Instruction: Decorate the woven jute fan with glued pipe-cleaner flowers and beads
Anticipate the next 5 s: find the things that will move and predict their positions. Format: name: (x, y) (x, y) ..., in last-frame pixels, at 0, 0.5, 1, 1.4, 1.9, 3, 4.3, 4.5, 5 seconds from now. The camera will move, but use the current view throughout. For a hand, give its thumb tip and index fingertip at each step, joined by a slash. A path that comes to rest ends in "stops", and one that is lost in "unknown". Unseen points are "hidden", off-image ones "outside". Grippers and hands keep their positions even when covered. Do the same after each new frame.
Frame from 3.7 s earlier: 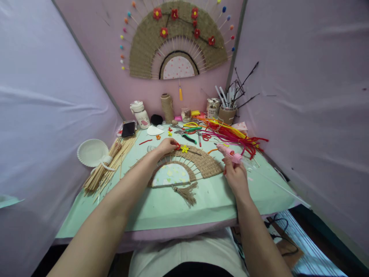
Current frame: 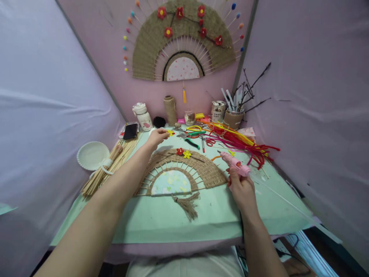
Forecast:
pink hot glue gun: hidden (216, 172) (193, 186) (194, 185) (204, 180) (202, 190) (201, 188) (222, 173) (236, 173)
yellow pipe-cleaner flower: (170, 133) (151, 155) (161, 168) (166, 170) (171, 173) (179, 195) (178, 196) (178, 191) (177, 191)
left hand: (170, 134)/(169, 134) (154, 154)/(151, 152) (164, 167)/(162, 164) (167, 167)/(167, 166) (173, 171)/(172, 168) (176, 191)/(180, 190) (178, 194)/(181, 187) (178, 190)/(180, 185) (178, 190)/(174, 187)

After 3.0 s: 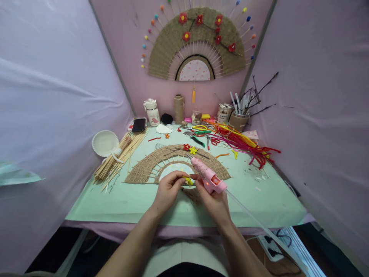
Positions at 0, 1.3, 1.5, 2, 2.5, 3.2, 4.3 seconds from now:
pink hot glue gun: (210, 177) (208, 176) (228, 166) (239, 170) (242, 175) stops
yellow pipe-cleaner flower: (188, 181) (187, 182) (187, 178) (187, 177) (191, 191) (190, 196) (188, 185)
left hand: (185, 178)/(188, 178) (187, 181)/(189, 176) (187, 177)/(188, 174) (188, 177)/(183, 175) (192, 191)/(190, 188) (192, 195)/(192, 193) (188, 186)/(183, 183)
right hand: (196, 180)/(192, 175) (195, 182)/(192, 177) (216, 169)/(216, 167) (237, 175)/(244, 173) (206, 185)/(203, 185) (193, 194)/(195, 196) (195, 186)/(191, 190)

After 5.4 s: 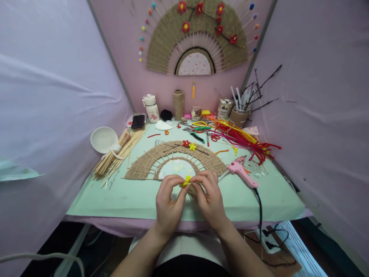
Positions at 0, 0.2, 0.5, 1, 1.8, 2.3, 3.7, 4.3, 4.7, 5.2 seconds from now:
yellow pipe-cleaner flower: (187, 182) (187, 183) (188, 183) (190, 185) (194, 193) (186, 174) (193, 177) (196, 190) (196, 190) (194, 182)
left hand: (187, 186)/(187, 183) (186, 188)/(187, 184) (187, 189)/(188, 185) (187, 190)/(190, 188) (191, 196)/(194, 197) (186, 179)/(185, 176) (191, 179)/(192, 177) (191, 192)/(194, 191) (192, 192)/(194, 191) (191, 184)/(191, 184)
right hand: (195, 182)/(189, 183) (195, 182)/(189, 184) (195, 182)/(190, 185) (196, 181)/(195, 185) (198, 187)/(199, 191) (198, 179)/(195, 180) (196, 178)/(195, 180) (198, 189)/(196, 188) (197, 191)/(196, 191) (197, 184)/(194, 183)

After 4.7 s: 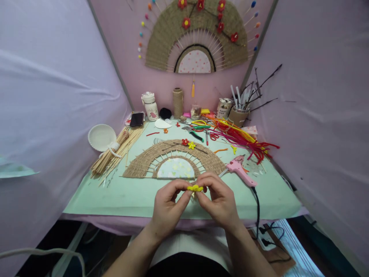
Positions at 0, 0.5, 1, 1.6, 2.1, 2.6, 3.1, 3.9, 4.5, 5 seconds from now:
pink hot glue gun: (239, 169) (239, 169) (239, 169) (239, 169) (237, 166) (226, 163) (201, 179) (199, 179) (210, 172) (238, 160)
yellow pipe-cleaner flower: (195, 189) (193, 181) (191, 177) (187, 174) (171, 170) (168, 167) (166, 169) (167, 170) (172, 165) (169, 136)
left hand: (190, 190)/(193, 190) (190, 183)/(190, 183) (190, 179)/(188, 179) (187, 175)/(184, 175) (174, 169)/(172, 169) (174, 168)/(170, 166) (173, 170)/(168, 170) (174, 172)/(168, 171) (175, 164)/(171, 164) (168, 136)/(165, 133)
right hand: (196, 189)/(195, 189) (196, 183)/(193, 182) (197, 176)/(193, 174) (205, 170)/(204, 171) (235, 171)/(240, 168) (226, 166)/(213, 170) (200, 185)/(195, 195) (198, 185)/(200, 198) (207, 178)/(205, 184) (233, 164)/(228, 173)

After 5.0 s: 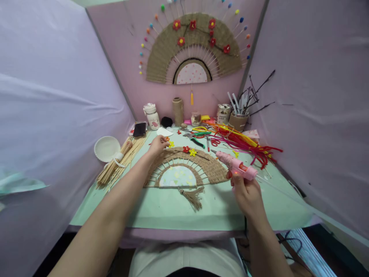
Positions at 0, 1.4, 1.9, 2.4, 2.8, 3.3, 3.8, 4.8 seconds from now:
pink hot glue gun: (238, 167) (237, 166) (242, 166) (250, 163) (262, 165) (257, 167) (255, 166) (239, 167)
orange pipe-cleaner flower: (168, 138) (168, 138) (168, 138) (168, 138) (168, 138) (168, 138) (168, 138) (162, 144)
left hand: (170, 144)/(167, 141) (172, 149)/(171, 151) unknown
right hand: (234, 171)/(229, 180) (234, 170)/(230, 179) (239, 168)/(232, 176) (246, 166)/(238, 173) (258, 166)/(253, 174) (251, 168)/(248, 173) (250, 169)/(246, 170) (235, 172)/(228, 175)

